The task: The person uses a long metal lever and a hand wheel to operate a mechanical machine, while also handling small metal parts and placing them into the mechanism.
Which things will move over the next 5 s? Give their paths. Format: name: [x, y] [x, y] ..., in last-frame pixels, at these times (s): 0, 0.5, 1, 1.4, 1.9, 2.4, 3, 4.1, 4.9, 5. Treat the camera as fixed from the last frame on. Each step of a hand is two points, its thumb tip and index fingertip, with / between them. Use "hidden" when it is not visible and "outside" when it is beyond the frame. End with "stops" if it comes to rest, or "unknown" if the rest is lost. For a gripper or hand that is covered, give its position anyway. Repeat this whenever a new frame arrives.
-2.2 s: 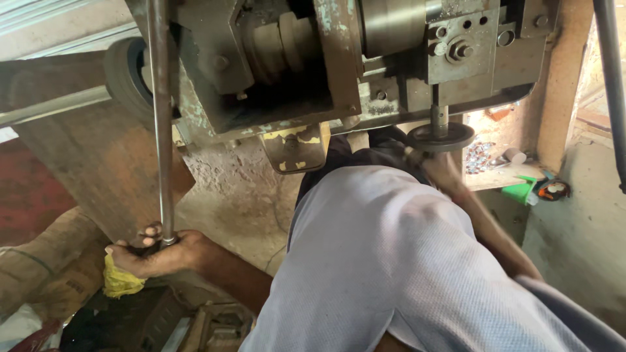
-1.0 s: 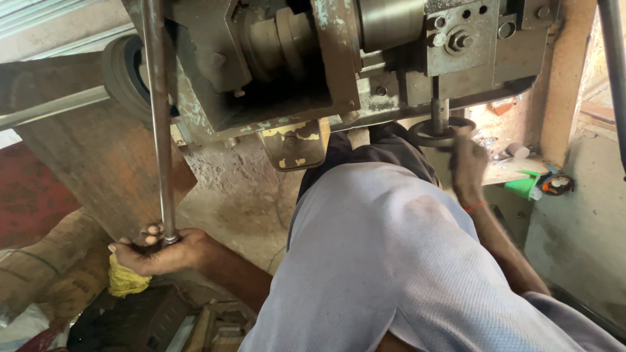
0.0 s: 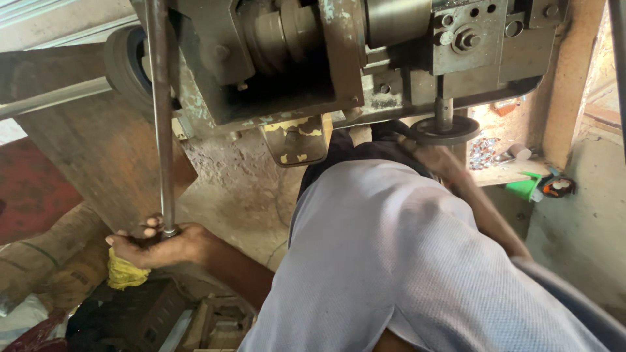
left hand: [113, 244]/[127, 233] [113, 249]/[122, 239] [115, 245]/[125, 236] [118, 247]/[128, 236] [115, 244]/[128, 235] [126, 252]/[124, 235] [112, 245]/[124, 236] [123, 247]/[125, 232] [149, 230]/[118, 237] [162, 226]/[128, 239]
right hand: [414, 150]/[416, 149] [423, 143]/[420, 151] [500, 120]/[456, 135] [500, 117]/[459, 124] [460, 135]/[450, 140] [429, 136]/[428, 124] [420, 142]/[419, 149] [465, 127]/[444, 132] [427, 130]/[418, 126] [421, 138]/[417, 132]

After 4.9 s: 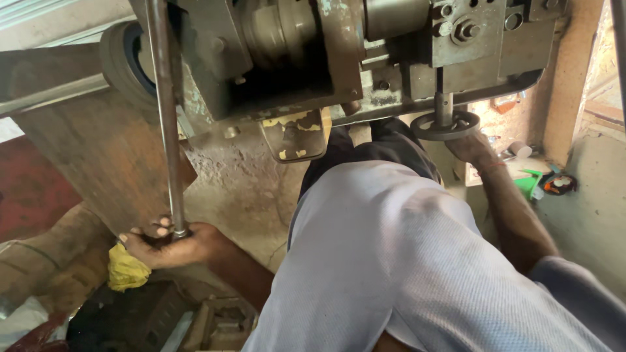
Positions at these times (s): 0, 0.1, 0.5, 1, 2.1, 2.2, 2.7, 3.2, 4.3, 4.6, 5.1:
left hand: [150, 227]/[119, 234] [163, 224]/[129, 237] [107, 239]/[128, 233] [116, 242]/[130, 233] [119, 242]/[125, 227] [125, 246]/[122, 227] [122, 245]/[117, 227] [127, 247]/[119, 231] [119, 243]/[130, 231] [117, 239]/[126, 227] [110, 238]/[125, 232]
right hand: [430, 130]/[420, 126] [423, 138]/[419, 132] [438, 135]/[438, 126] [499, 117]/[458, 118] [447, 150]/[436, 154] [426, 154]/[419, 155] [429, 147]/[424, 141] [458, 133]/[442, 145] [418, 140]/[414, 146] [457, 146]/[449, 148] [418, 142]/[419, 138]

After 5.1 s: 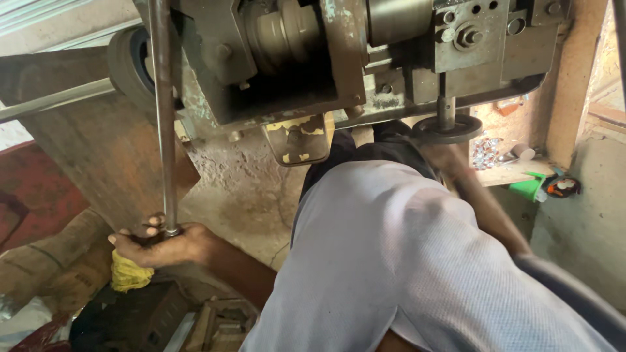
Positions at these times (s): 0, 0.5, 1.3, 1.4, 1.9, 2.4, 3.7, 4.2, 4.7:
left hand: [110, 241]/[126, 234] [117, 243]/[128, 235] [120, 246]/[133, 237] [122, 248]/[130, 234] [117, 243]/[122, 231] [130, 254]/[121, 233] [117, 243]/[136, 237] [119, 246]/[128, 234] [132, 248]/[125, 233]
right hand: [418, 142]/[419, 139] [421, 145]/[422, 162] [506, 113]/[460, 123] [506, 115]/[464, 128] [462, 137]/[451, 139] [428, 139]/[422, 134] [503, 116]/[462, 135] [416, 144]/[413, 140] [433, 140]/[433, 137]

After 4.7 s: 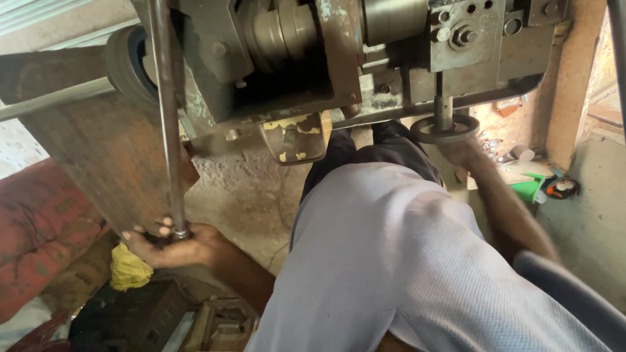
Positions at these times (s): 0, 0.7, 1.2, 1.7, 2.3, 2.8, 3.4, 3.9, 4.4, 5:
left hand: [133, 246]/[126, 231] [112, 237]/[125, 230] [116, 239]/[131, 232] [120, 242]/[129, 230] [124, 250]/[120, 234] [116, 243]/[131, 235] [127, 250]/[117, 233] [120, 244]/[127, 234] [117, 242]/[123, 230] [134, 251]/[122, 234]
right hand: [434, 140]/[434, 138] [418, 145]/[419, 144] [504, 119]/[460, 133] [483, 131]/[460, 129] [428, 156]/[423, 161] [435, 153]/[432, 144] [494, 124]/[459, 126] [504, 114]/[461, 132] [417, 140]/[412, 135] [434, 138]/[434, 129]

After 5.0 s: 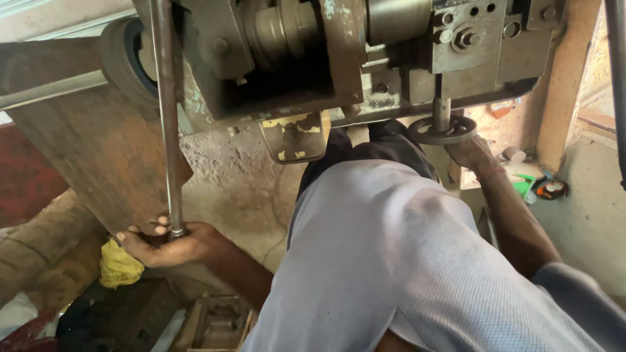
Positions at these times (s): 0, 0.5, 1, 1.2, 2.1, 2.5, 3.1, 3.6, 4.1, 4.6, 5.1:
left hand: [128, 249]/[117, 232] [111, 237]/[115, 225] [108, 239]/[118, 228] [106, 238]/[123, 227] [107, 236]/[125, 229] [121, 242]/[122, 228] [116, 245]/[112, 229] [108, 238]/[124, 230] [110, 237]/[126, 229] [108, 236]/[123, 228] [106, 241]/[116, 229]
right hand: [430, 140]/[430, 131] [432, 139]/[430, 133] [491, 122]/[449, 126] [499, 122]/[457, 137] [453, 152]/[440, 153] [430, 136]/[422, 134] [431, 142]/[417, 139] [499, 124]/[455, 135] [475, 131]/[448, 135] [442, 155]/[435, 159] [412, 149]/[414, 146]

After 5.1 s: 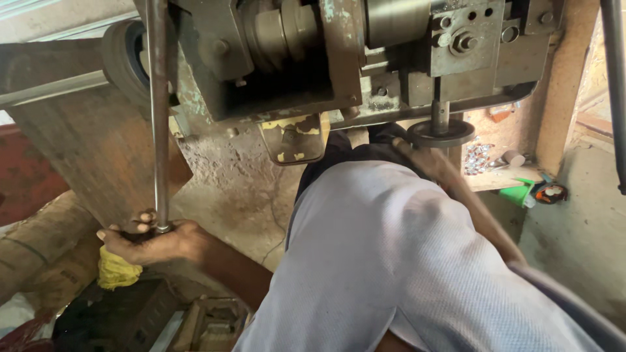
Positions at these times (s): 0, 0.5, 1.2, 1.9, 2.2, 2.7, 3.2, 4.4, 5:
left hand: [104, 240]/[114, 227] [102, 238]/[117, 230] [108, 236]/[119, 229] [108, 236]/[121, 226] [134, 250]/[122, 229] [102, 238]/[121, 232] [108, 239]/[117, 230] [114, 246]/[118, 230] [101, 238]/[120, 231]
right hand: [412, 149]/[415, 147] [423, 148]/[423, 146] [501, 120]/[457, 128] [438, 159]/[427, 164] [430, 138]/[424, 133] [437, 140]/[433, 130] [495, 124]/[453, 134] [420, 155]/[413, 157] [448, 144]/[441, 141]

